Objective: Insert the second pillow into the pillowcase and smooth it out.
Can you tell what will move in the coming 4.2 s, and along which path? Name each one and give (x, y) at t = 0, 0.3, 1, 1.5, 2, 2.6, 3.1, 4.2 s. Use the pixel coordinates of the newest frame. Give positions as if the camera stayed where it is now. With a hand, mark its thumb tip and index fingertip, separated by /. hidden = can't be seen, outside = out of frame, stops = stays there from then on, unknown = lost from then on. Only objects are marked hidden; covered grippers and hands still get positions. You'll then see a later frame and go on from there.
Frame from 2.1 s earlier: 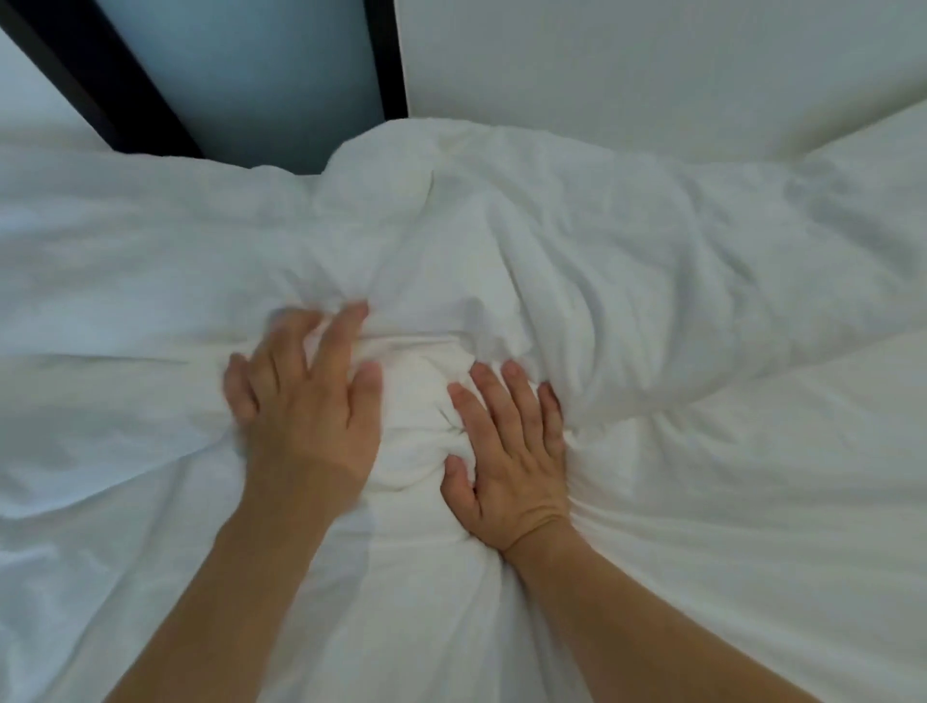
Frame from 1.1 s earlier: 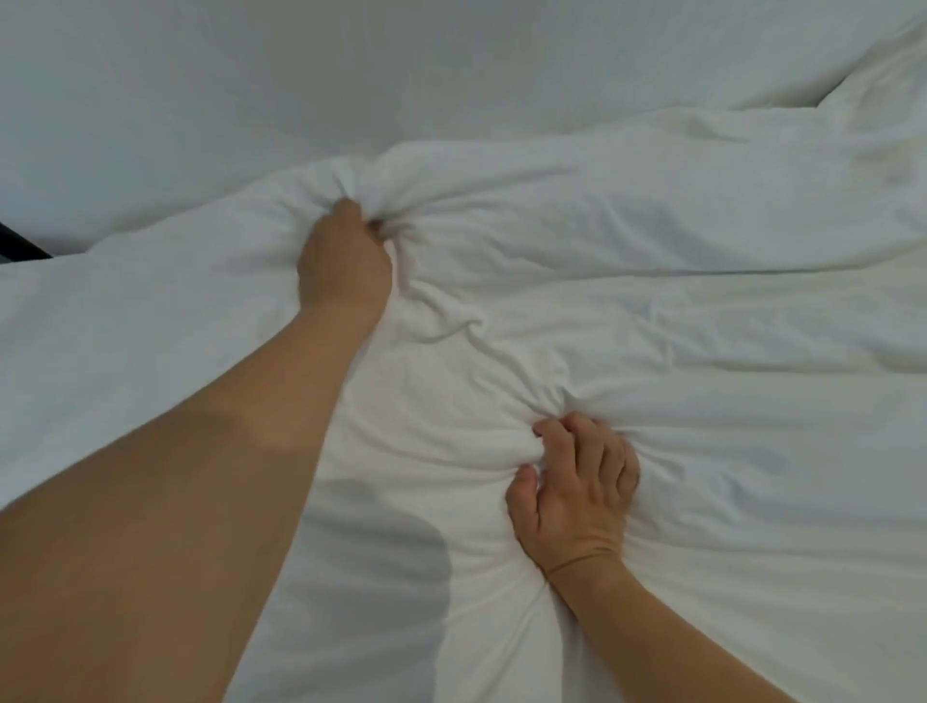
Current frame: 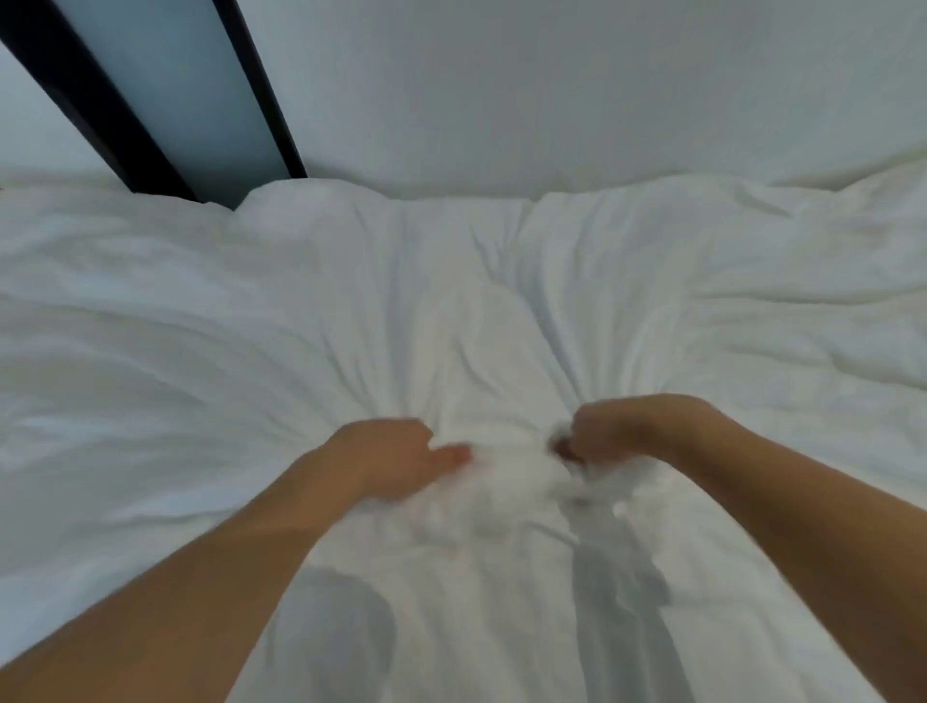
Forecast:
white duvet: (500, 464) (494, 457) (149, 424) (185, 368) (120, 355) (165, 383) (169, 383) outside
left hand: (471, 450)/(427, 451) (496, 543)/(466, 534) (78, 398)/(63, 390) (134, 266)/(116, 260) (81, 243)/(60, 216) (103, 375)/(85, 384) (91, 359)/(91, 377) outside
right hand: (553, 449)/(577, 456) (591, 497)/(610, 492) (183, 371)/(209, 325) (210, 372)/(226, 328) (210, 372)/(231, 328) (216, 369)/(229, 330) (213, 369)/(225, 326) outside

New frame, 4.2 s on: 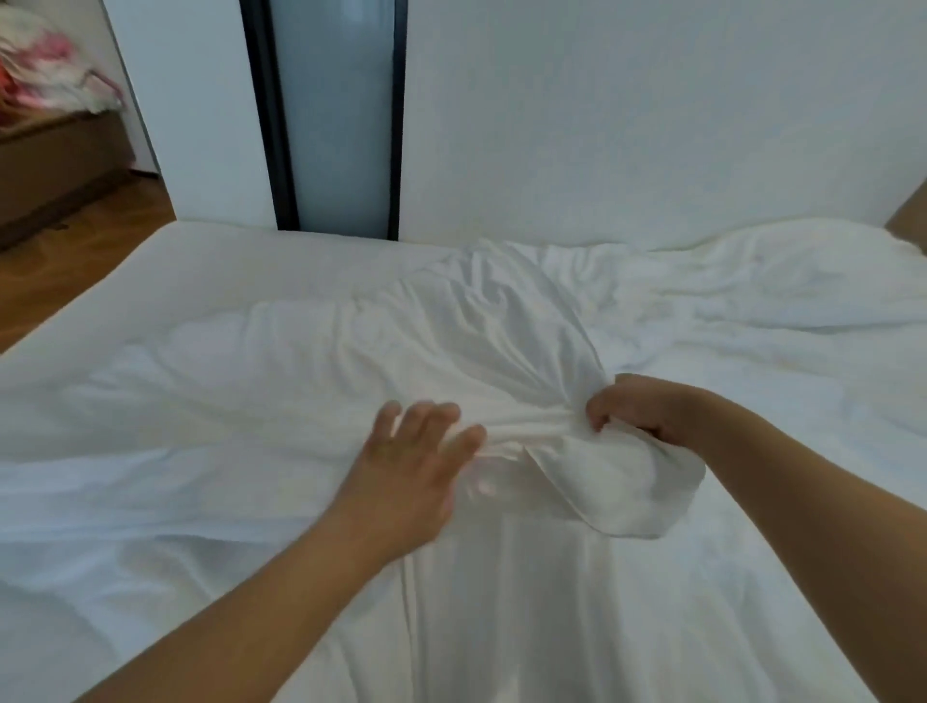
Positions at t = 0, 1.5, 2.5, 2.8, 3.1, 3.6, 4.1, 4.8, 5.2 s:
white duvet: (536, 464) (703, 398) (830, 357) (845, 435) outside outside outside outside (666, 446)
left hand: (441, 496)/(458, 430) (585, 493)/(593, 509) (916, 470)/(850, 471) outside/(889, 572) outside outside outside outside outside
right hand: (595, 428)/(589, 421) (860, 346)/(854, 359) outside outside outside outside outside outside outside

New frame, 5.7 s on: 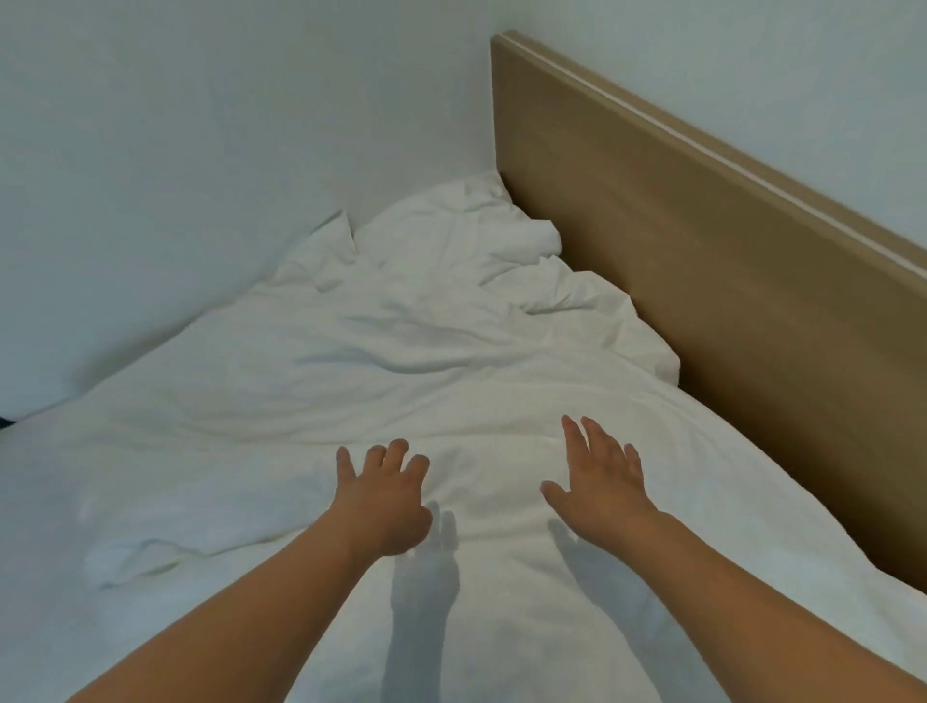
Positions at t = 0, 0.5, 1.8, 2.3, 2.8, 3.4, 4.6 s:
white duvet: (420, 435) (420, 435) (430, 387) (426, 377) (421, 366) (423, 336) (506, 346)
left hand: (422, 495)/(423, 448) (349, 283)/(330, 261) (380, 331)/(375, 329) unknown
right hand: (543, 471)/(568, 407) (417, 341)/(439, 290) (421, 360)/(430, 335) unknown

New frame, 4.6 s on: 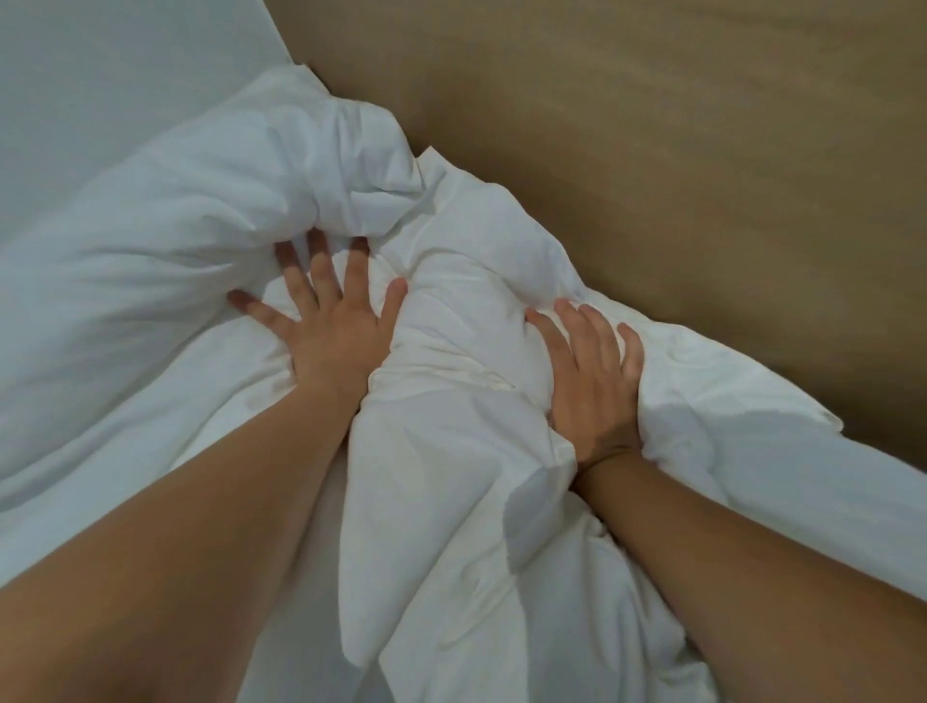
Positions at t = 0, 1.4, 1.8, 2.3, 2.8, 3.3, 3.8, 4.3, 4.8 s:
white duvet: (435, 449) (251, 352) (273, 322) (321, 452) stops
left hand: (401, 280)/(358, 238) (105, 75)/(76, 76) (137, 12)/(136, 28) (232, 292)/(195, 227) (282, 346)/(253, 294) outside/(222, 624) outside unknown
right hand: (525, 356)/(535, 313) (373, 323)/(401, 276) (385, 312)/(418, 275) (394, 311)/(418, 266) (395, 312)/(422, 269) (346, 373)/(367, 303) outside unknown

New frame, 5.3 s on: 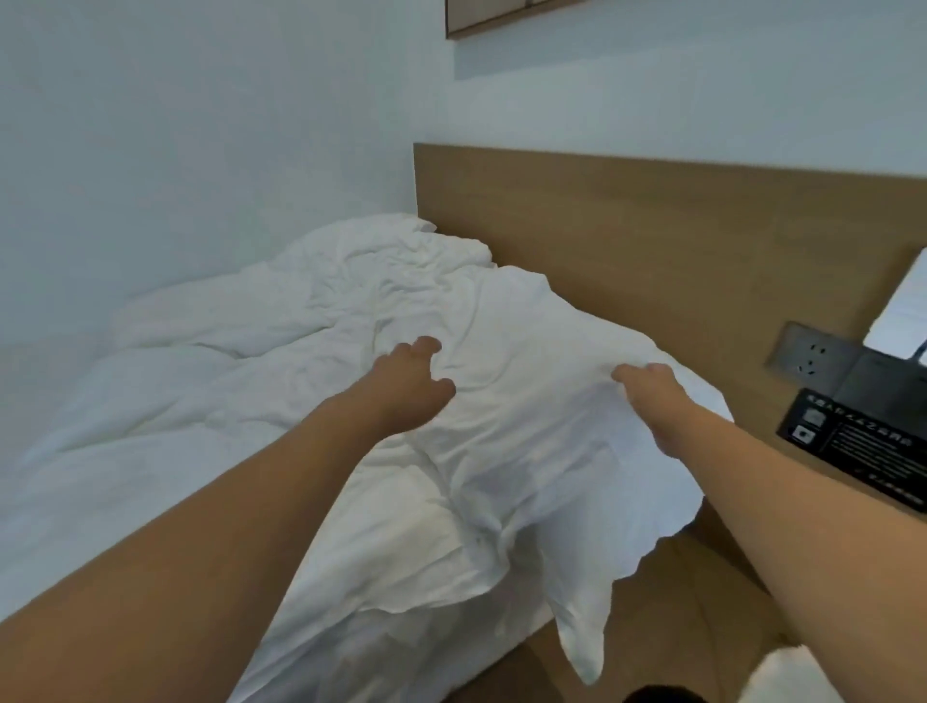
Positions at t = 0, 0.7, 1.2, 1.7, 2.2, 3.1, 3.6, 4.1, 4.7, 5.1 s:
white duvet: (319, 370) (411, 367) (410, 375) (408, 383) (379, 385) (309, 408) (272, 411) (250, 361) (202, 376) (183, 391)
left hand: (453, 383)/(439, 342) (524, 425)/(494, 370) (561, 467)/(544, 409) (533, 481)/(521, 448) (523, 430)/(496, 377) (360, 556)/(352, 517) (390, 506)/(339, 445) (259, 437)/(262, 430) (214, 458)/(209, 430) (78, 508)/(90, 486)
right hand: (616, 370)/(646, 371) (618, 289)/(613, 288) (647, 338)/(650, 375) (623, 365)/(634, 406) (605, 270)/(615, 285) (459, 436)/(489, 484) (429, 359)/(432, 351) (455, 293)/(452, 296) (297, 409)/(304, 390) (321, 340)/(334, 342)

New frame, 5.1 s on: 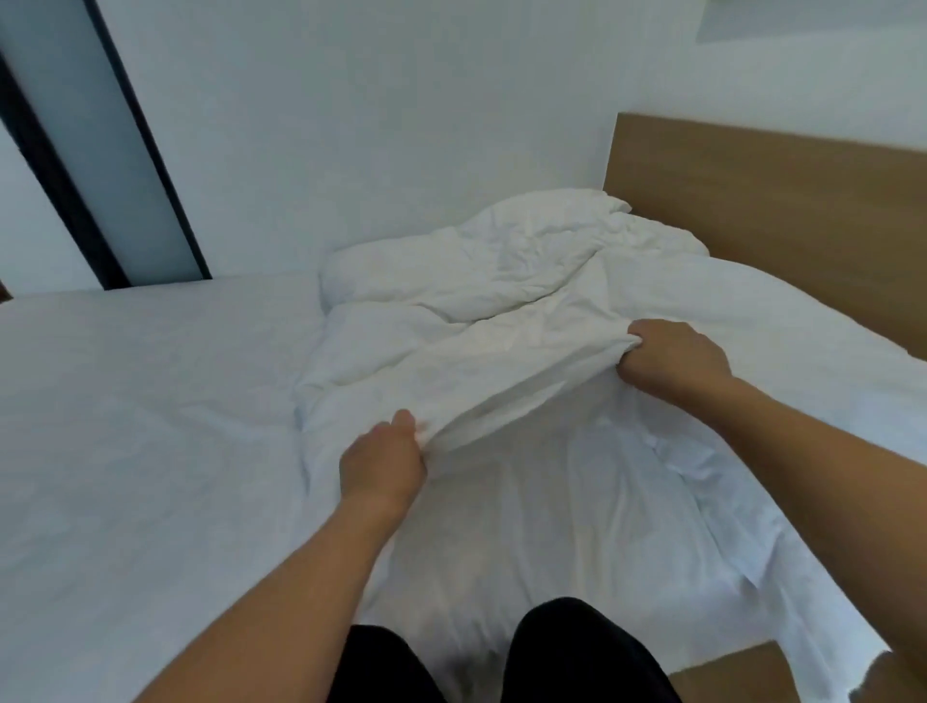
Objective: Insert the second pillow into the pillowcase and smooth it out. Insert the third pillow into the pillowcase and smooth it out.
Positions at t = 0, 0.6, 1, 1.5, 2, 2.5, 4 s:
white duvet: (478, 362) (489, 287) (516, 388) (482, 462) (682, 468) (747, 378) (758, 320)
left hand: (407, 448)/(408, 430) (343, 215)/(361, 211) (374, 446)/(359, 408) (132, 668)/(162, 608) outside/(910, 602) (746, 426)/(731, 407) (688, 372)/(665, 303)
right hand: (621, 341)/(623, 343) (660, 183)/(629, 167) (687, 465)/(685, 474) (616, 567)/(575, 563) outside outside outside

